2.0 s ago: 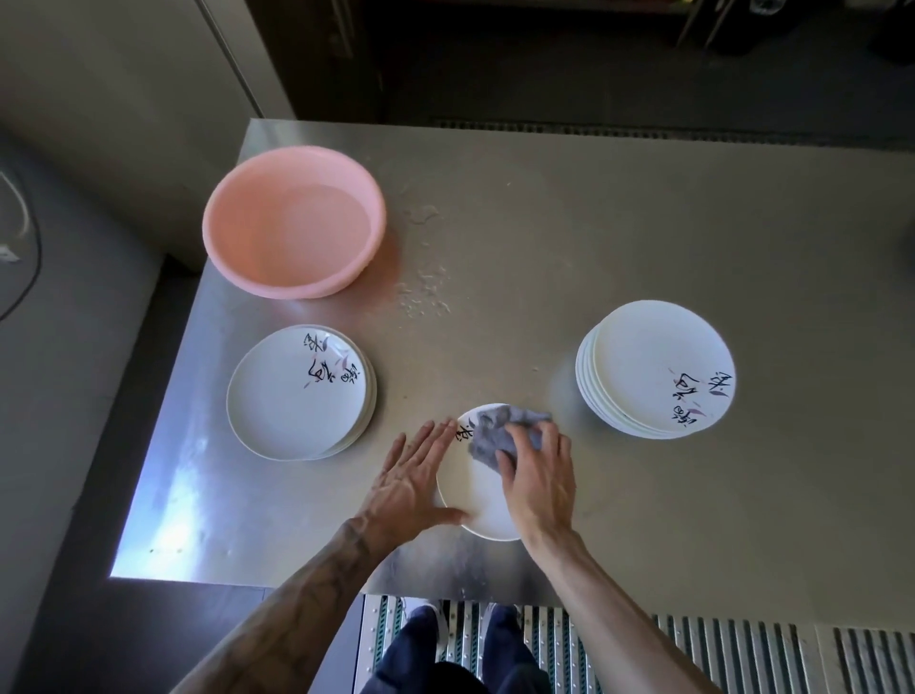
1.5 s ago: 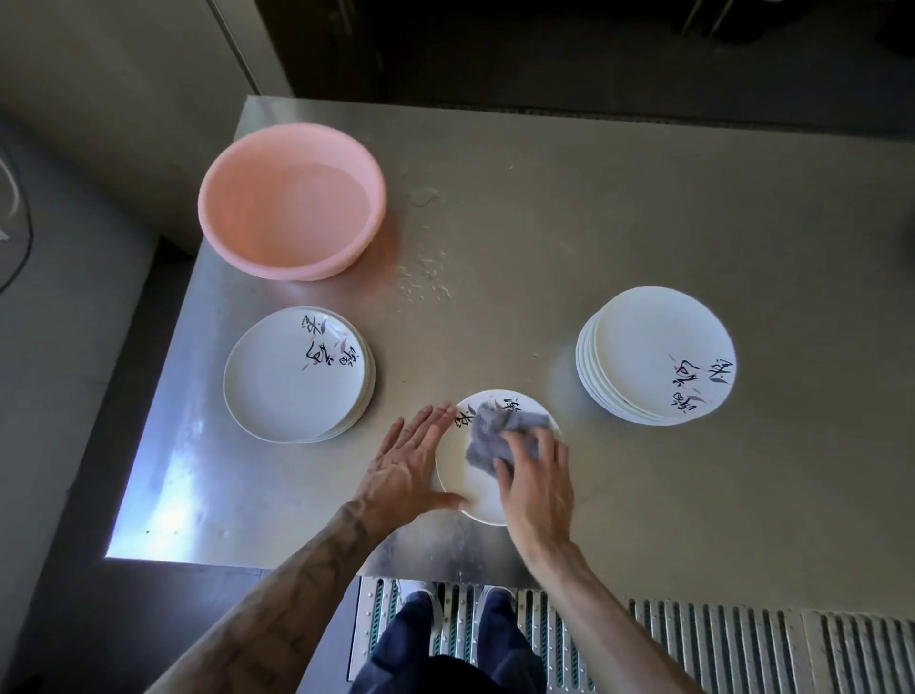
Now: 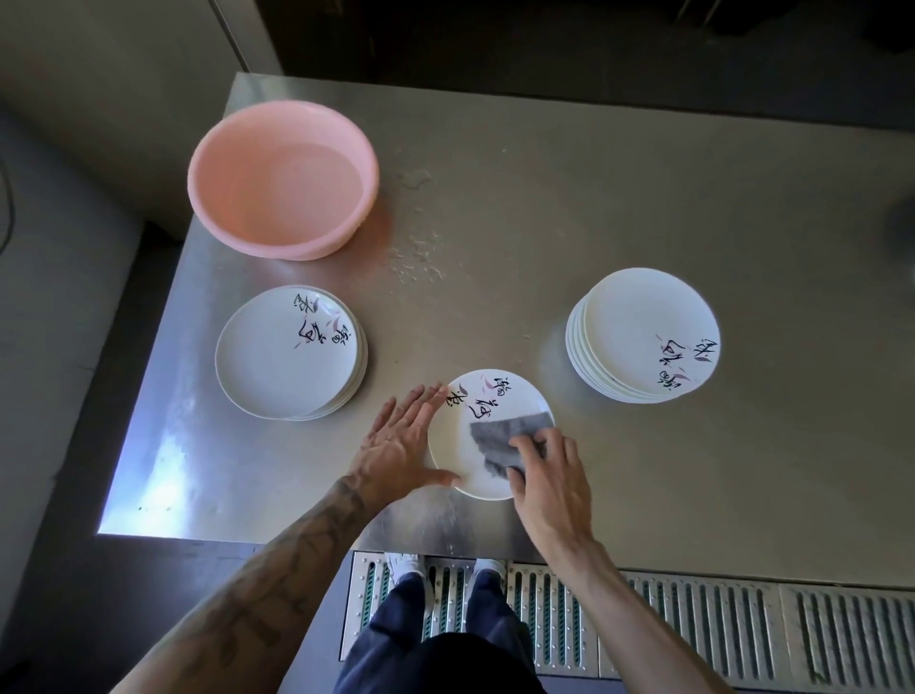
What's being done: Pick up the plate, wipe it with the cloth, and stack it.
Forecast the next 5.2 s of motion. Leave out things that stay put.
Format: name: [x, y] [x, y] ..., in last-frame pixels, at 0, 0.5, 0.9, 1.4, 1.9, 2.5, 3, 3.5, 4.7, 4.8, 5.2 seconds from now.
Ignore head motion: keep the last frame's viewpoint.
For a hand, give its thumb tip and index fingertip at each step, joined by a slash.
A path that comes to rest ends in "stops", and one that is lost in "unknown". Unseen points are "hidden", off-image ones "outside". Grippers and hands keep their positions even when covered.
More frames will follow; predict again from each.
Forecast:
gray cloth: [509, 442] [495, 401] [494, 396] [521, 441] [541, 451] [528, 373] [470, 387] [526, 357] [510, 404] [495, 410] [519, 326]
white plate with calligraphy: [492, 435] [489, 435] [488, 435] [490, 434] [493, 433] [494, 439] [493, 440] [486, 423] [487, 373] [487, 374] [502, 399]
left hand: [463, 483]/[440, 385] [463, 483]/[440, 385] [463, 484]/[439, 385] [462, 483]/[438, 386] [465, 483]/[479, 421] [476, 431]/[462, 453] [464, 435]/[477, 432] [449, 427]/[466, 417] [450, 395]/[462, 396] [450, 397]/[463, 396] [461, 406]/[478, 398]
right hand: [508, 479]/[516, 445] [499, 436]/[502, 393] [482, 426]/[491, 394] [520, 475]/[523, 455] [552, 474]/[547, 458] [544, 390]/[538, 373] [485, 418]/[473, 387] [538, 390]/[532, 363] [505, 446]/[504, 414] [499, 453]/[494, 419] [545, 345]/[536, 320]

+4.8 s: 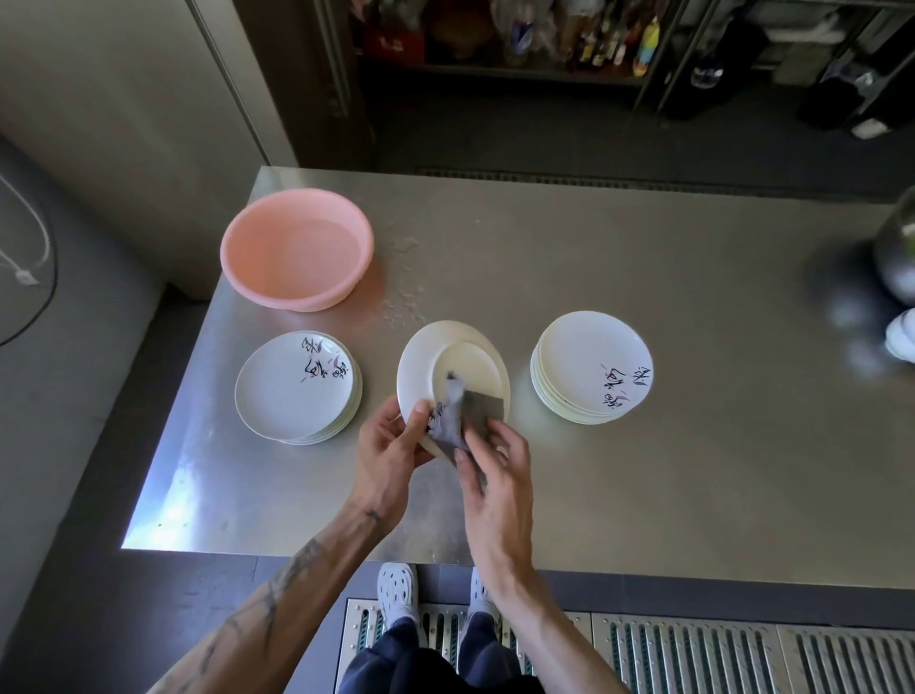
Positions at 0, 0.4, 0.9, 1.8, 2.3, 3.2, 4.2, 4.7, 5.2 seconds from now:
gray cloth: [460, 418] [478, 353] [449, 357] [492, 398] [557, 366] [650, 387] [662, 373] [677, 359] [544, 360]
white plate with calligraphy: [453, 389] [465, 407] [455, 412] [460, 382] [492, 383] [597, 357] stops
left hand: [425, 407]/[436, 407] [432, 413]/[446, 408] [426, 413]/[441, 405] [430, 395]/[443, 391] [456, 398]/[454, 419] [568, 387]/[580, 373] [590, 413]/[574, 328] [579, 415]/[566, 328] [297, 400]/[279, 374]
right hand: [464, 452]/[460, 425] [498, 366]/[491, 348] [471, 372]/[459, 349] [494, 430]/[493, 410] [562, 371]/[550, 375] [656, 391]/[646, 384] [675, 376]/[667, 377] [689, 367]/[679, 361] [559, 371]/[548, 362]

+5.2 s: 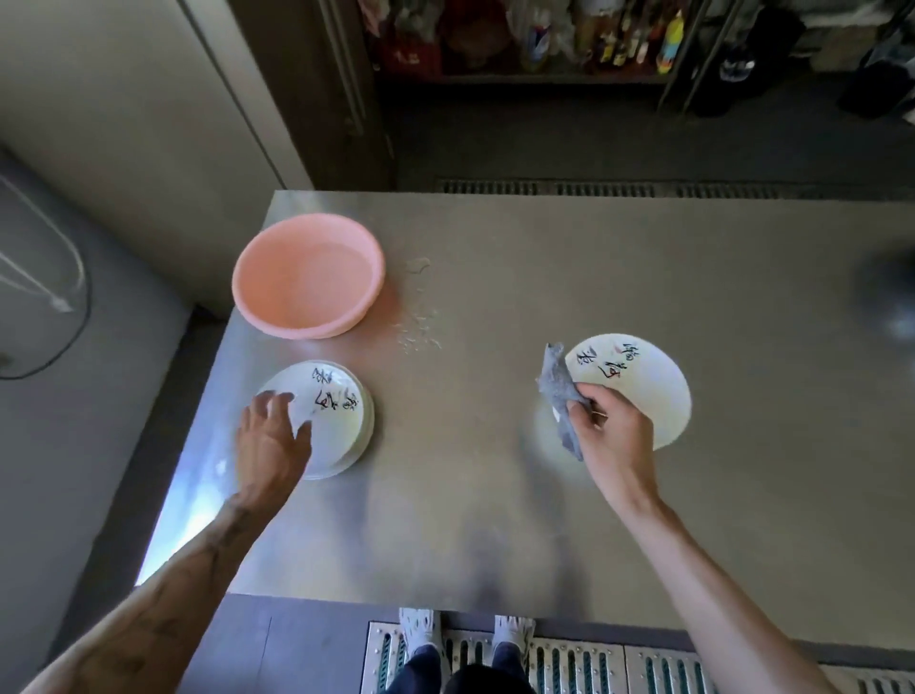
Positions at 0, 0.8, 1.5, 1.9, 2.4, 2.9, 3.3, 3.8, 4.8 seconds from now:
gray cloth: [562, 396] [515, 455] [503, 456] [473, 480] [477, 483] [473, 473] [452, 485] [472, 469] [455, 492]
white plate with calligraphy: [309, 418] [311, 420] [460, 489] [478, 505] [479, 504] [472, 506] stops
left hand: [305, 435]/[287, 408] [242, 433]/[265, 413] [394, 489]/[421, 464] [411, 505]/[436, 480] [450, 531]/[439, 466] [453, 549]/[434, 459] [452, 548]/[429, 460] [454, 552]/[431, 458] [457, 555]/[428, 459]
right hand: [578, 407]/[566, 399] [530, 463]/[515, 460] [522, 480]/[513, 466] [480, 511]/[475, 484] [471, 501]/[471, 478] [468, 494]/[486, 462] [434, 514]/[446, 478] [466, 487]/[473, 456] [443, 514]/[439, 496]

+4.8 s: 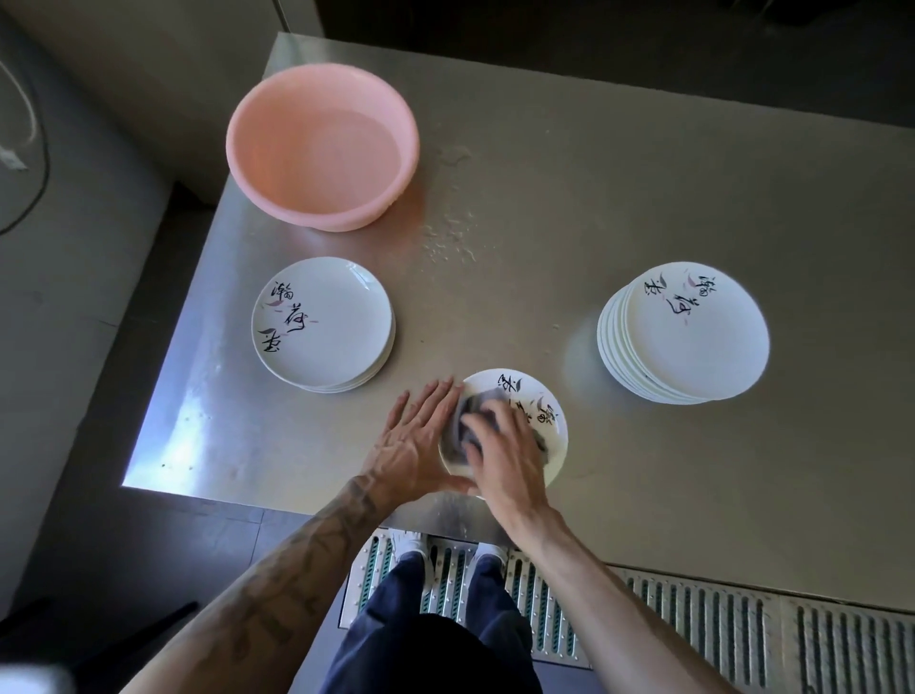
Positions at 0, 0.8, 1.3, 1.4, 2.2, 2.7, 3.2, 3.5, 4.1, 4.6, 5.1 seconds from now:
gray cloth: [483, 422] [508, 408] [508, 457] [517, 436] [541, 426] [584, 441] [499, 381] [506, 377] [574, 373] [555, 396] [539, 394]
white plate with calligraphy: [502, 435] [504, 434] [504, 434] [504, 434] [502, 434] [512, 426] [520, 419] [523, 430] [522, 417] [517, 383] [523, 362]
left hand: [484, 489]/[455, 383] [488, 493]/[457, 381] [486, 490]/[455, 381] [484, 491]/[455, 381] [483, 495]/[455, 385] [484, 472]/[490, 427] [495, 422]/[496, 437] [498, 432]/[506, 444] [494, 423]/[506, 421] [483, 397]/[501, 401] [492, 389]/[510, 388]
right hand: [468, 444]/[465, 424] [489, 426]/[488, 402] [509, 491]/[513, 457] [512, 465]/[519, 428] [548, 455]/[546, 431] [604, 452]/[600, 436] [523, 407]/[512, 383] [528, 408]/[518, 380] [589, 376]/[583, 358] [555, 428]/[553, 395] [531, 427]/[534, 392]

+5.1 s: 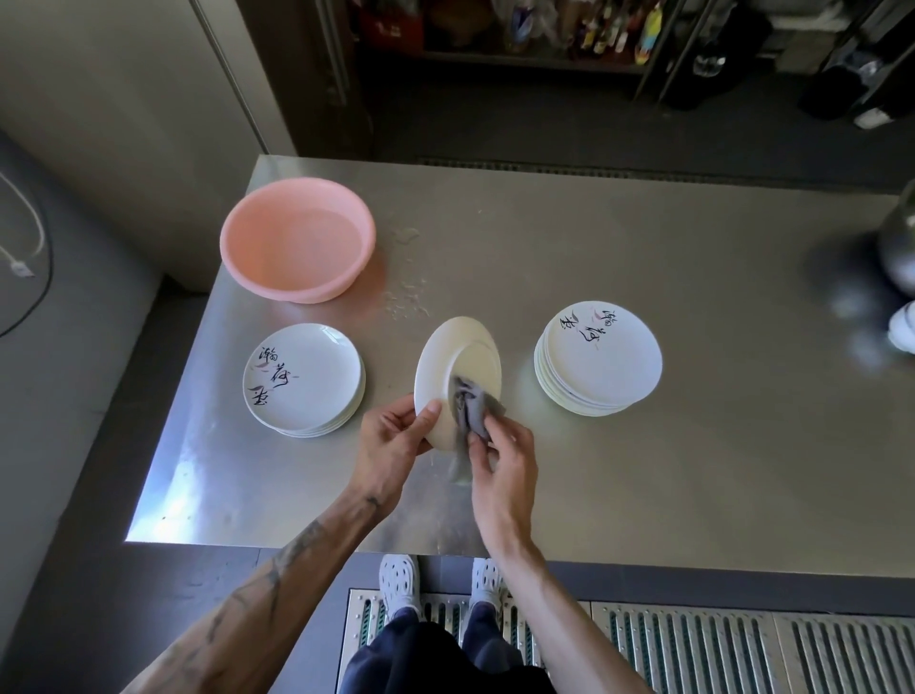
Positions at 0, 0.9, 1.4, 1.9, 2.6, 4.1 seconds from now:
gray cloth: [476, 409] [482, 362] [440, 388] [506, 410] [633, 374] [685, 383]
white plate with calligraphy: [457, 384] [468, 402] [462, 413] [467, 385] [575, 350] [610, 347]
left hand: [435, 406]/[451, 405] [448, 414]/[463, 416] [442, 418]/[450, 435] [445, 406]/[460, 408] [543, 362]/[552, 356] [585, 393]/[583, 314]
right hand: [474, 437]/[472, 407] [490, 371]/[485, 353] [451, 396]/[441, 366] [506, 409]/[497, 398] [632, 358]/[624, 350] [691, 374]/[677, 371]

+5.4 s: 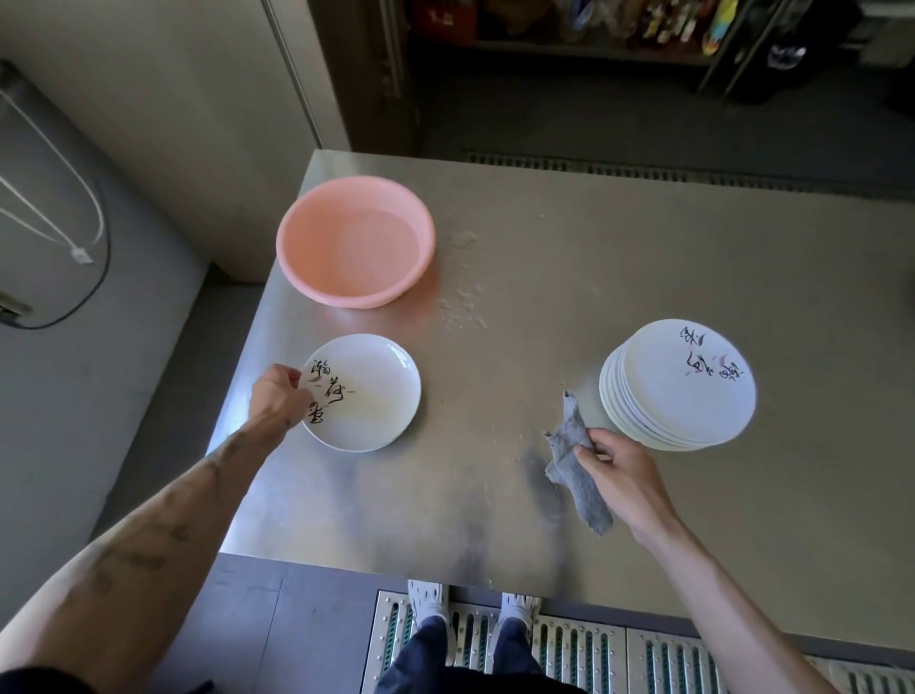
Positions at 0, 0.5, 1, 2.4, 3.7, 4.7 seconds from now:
gray cloth: [576, 461] [578, 458] [531, 457] [500, 461] [528, 448] [548, 483]
white plate with calligraphy: [359, 392] [491, 451] [532, 485] stops
left hand: [302, 400]/[301, 384] [431, 440]/[456, 413] [496, 507]/[495, 437] [510, 531]/[483, 435] [512, 536]/[484, 435] [511, 539]/[483, 434]
right hand: [580, 452]/[571, 454] [585, 451]/[571, 449] [538, 480]/[539, 449] [493, 483]/[492, 459] [529, 470]/[531, 449] [550, 509]/[550, 482]

